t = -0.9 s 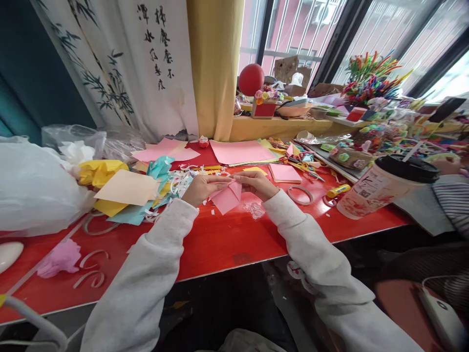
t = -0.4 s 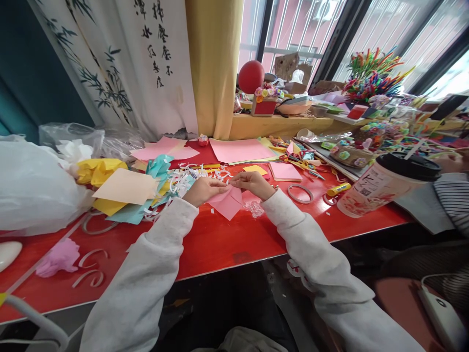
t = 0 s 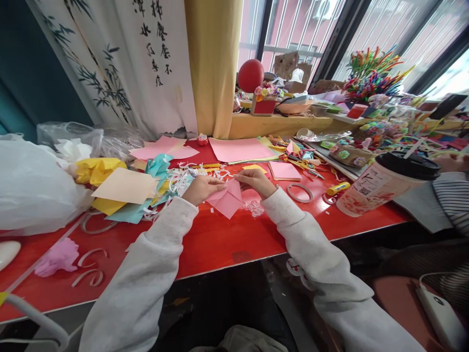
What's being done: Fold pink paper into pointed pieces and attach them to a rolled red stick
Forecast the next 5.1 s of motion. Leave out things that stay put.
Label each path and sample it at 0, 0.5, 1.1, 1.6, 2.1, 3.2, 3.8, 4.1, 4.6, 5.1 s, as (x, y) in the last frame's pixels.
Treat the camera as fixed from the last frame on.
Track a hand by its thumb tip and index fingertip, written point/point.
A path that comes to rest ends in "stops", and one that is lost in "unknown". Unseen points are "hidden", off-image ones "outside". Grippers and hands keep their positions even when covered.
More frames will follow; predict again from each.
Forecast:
folded pink paper: (226, 199) (226, 199) (226, 200) (228, 199) (231, 201) (229, 206) (232, 201) (239, 197) (240, 195) (237, 203)
left hand: (231, 186)/(228, 187) (231, 186)/(227, 186) (232, 186)/(228, 188) (232, 191)/(230, 191) (231, 197)/(219, 201) (234, 189)/(229, 192) (234, 187)/(225, 193) (235, 192)/(226, 197) (235, 195)/(231, 197) (232, 189)/(229, 189)

